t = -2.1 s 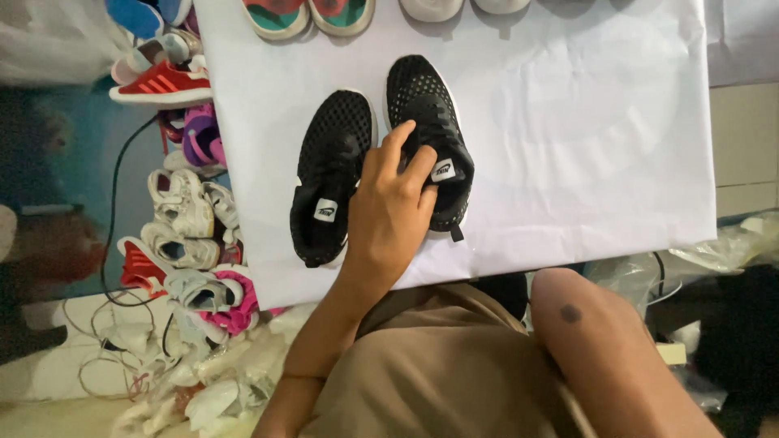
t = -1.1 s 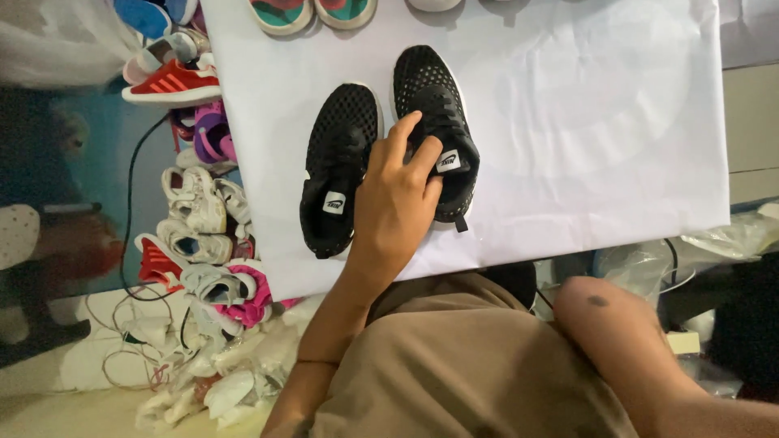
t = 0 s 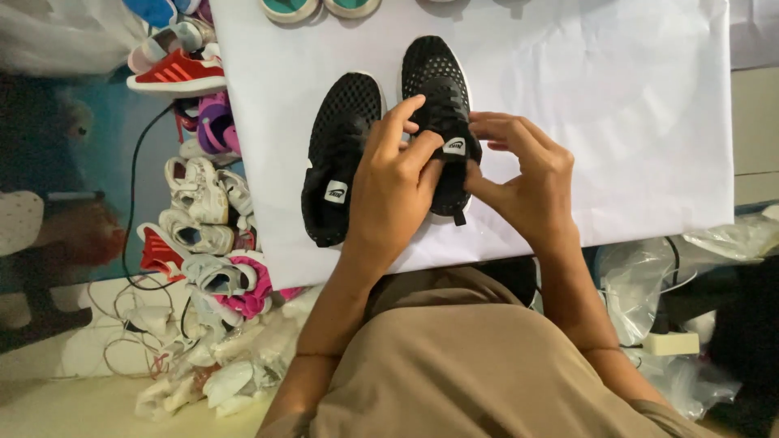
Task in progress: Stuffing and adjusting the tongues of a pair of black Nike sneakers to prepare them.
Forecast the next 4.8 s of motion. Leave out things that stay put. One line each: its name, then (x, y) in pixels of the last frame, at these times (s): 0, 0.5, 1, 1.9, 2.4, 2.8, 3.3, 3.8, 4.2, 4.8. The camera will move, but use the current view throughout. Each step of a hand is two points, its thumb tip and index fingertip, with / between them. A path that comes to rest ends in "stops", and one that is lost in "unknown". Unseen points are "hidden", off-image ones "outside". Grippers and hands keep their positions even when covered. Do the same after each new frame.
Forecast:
left hand: (437, 155)/(435, 149) (430, 163)/(431, 150) (428, 154)/(432, 144) (425, 171)/(417, 127) (424, 172)/(429, 126) (427, 175)/(424, 118) (430, 180)/(425, 123) (434, 157)/(419, 118) (439, 181)/(417, 131) (422, 175)/(426, 171)
right hand: (465, 154)/(469, 133) (474, 154)/(466, 134) (460, 139)/(474, 128) (465, 158)/(467, 97) (463, 160)/(474, 97) (464, 163)/(473, 96) (467, 153)/(474, 94) (468, 158)/(468, 96) (460, 153)/(470, 105) (467, 163)/(457, 156)

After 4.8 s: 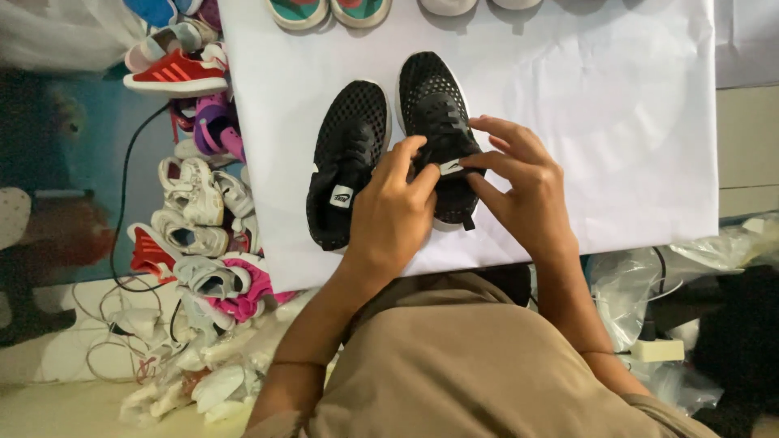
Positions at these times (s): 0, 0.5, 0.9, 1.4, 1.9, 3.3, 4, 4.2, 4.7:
left hand: (427, 180)/(431, 176) (440, 183)/(432, 174) (438, 179)/(432, 162) (438, 177)/(427, 133) (445, 163)/(410, 140) (460, 104)/(428, 93) (434, 163)/(417, 98) (443, 178)/(440, 131) (448, 161)/(452, 133)
right hand: (471, 170)/(462, 162) (463, 173)/(460, 164) (467, 172)/(467, 171) (451, 168)/(468, 121) (458, 148)/(476, 118) (452, 169)/(483, 97) (452, 171)/(480, 103) (461, 152)/(477, 103) (459, 171)/(470, 166)

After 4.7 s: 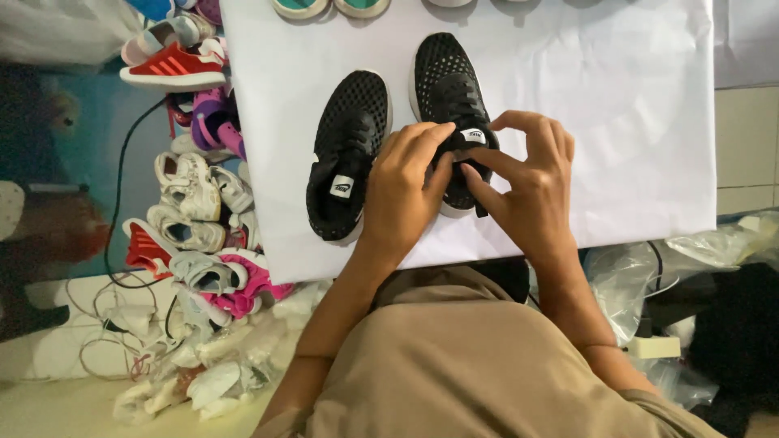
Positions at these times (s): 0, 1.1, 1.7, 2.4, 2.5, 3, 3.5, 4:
right hand: (462, 162)/(473, 157) (461, 156)/(461, 169) (465, 159)/(457, 168) (476, 159)/(486, 149) (475, 159)/(486, 148) (470, 161)/(479, 151) (467, 162)/(477, 152) (486, 151)/(483, 132)

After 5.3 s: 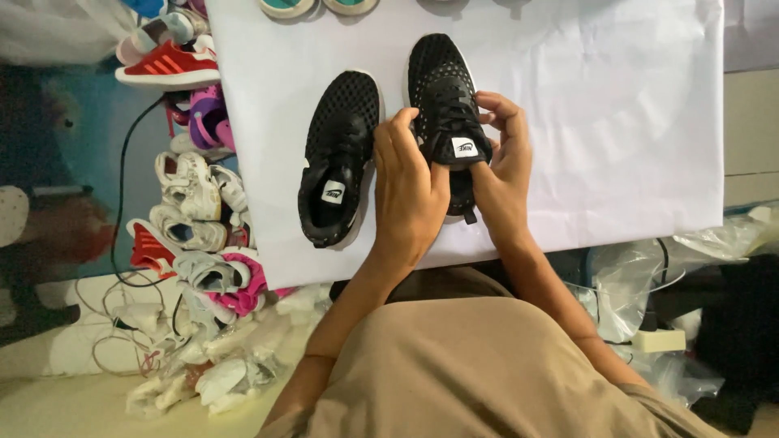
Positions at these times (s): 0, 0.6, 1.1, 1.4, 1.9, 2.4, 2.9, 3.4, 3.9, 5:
black Nike mesh sneaker: (448, 122) (449, 119) (451, 117) (454, 118) (453, 119) (436, 140) (439, 131) (452, 107) (439, 107) (437, 108)
left hand: (437, 155)/(419, 113) (438, 161)/(412, 116) (438, 158)/(411, 117) (432, 155)/(422, 119) (431, 160)/(423, 120) (432, 95)/(398, 64) (424, 101)/(400, 71) (450, 187)/(396, 94) (411, 155)/(389, 97) (422, 148)/(389, 95)
right hand: (465, 149)/(478, 100) (465, 155)/(500, 95) (454, 161)/(487, 101) (459, 160)/(491, 106) (460, 162)/(491, 103) (441, 166)/(462, 106) (445, 158)/(461, 97) (469, 140)/(478, 89) (470, 144)/(491, 93) (463, 155)/(486, 86)

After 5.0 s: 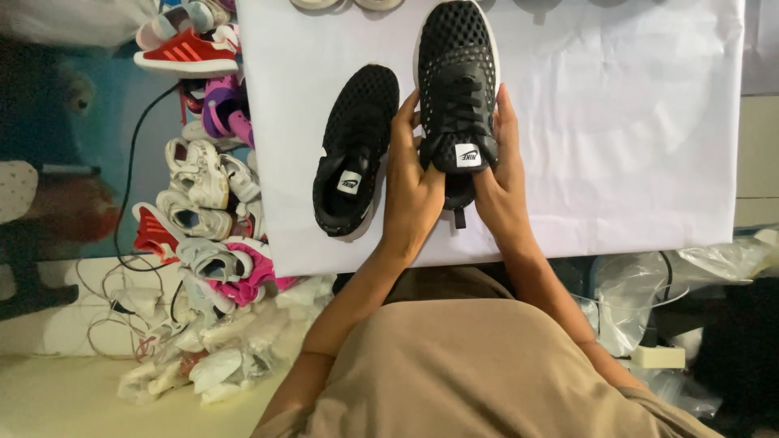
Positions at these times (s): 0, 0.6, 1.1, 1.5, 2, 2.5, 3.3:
left hand: (441, 142)/(413, 88) (437, 147)/(412, 94) (474, 165)/(422, 99) (466, 191)/(413, 96) (473, 179)/(427, 92) (444, 170)/(414, 90) (455, 162)/(413, 90)
right hand: (480, 154)/(508, 86) (476, 152)/(490, 94) (490, 148)/(498, 90) (484, 147)/(496, 90) (475, 147)/(490, 100) (485, 157)/(502, 96) (482, 155)/(500, 94)

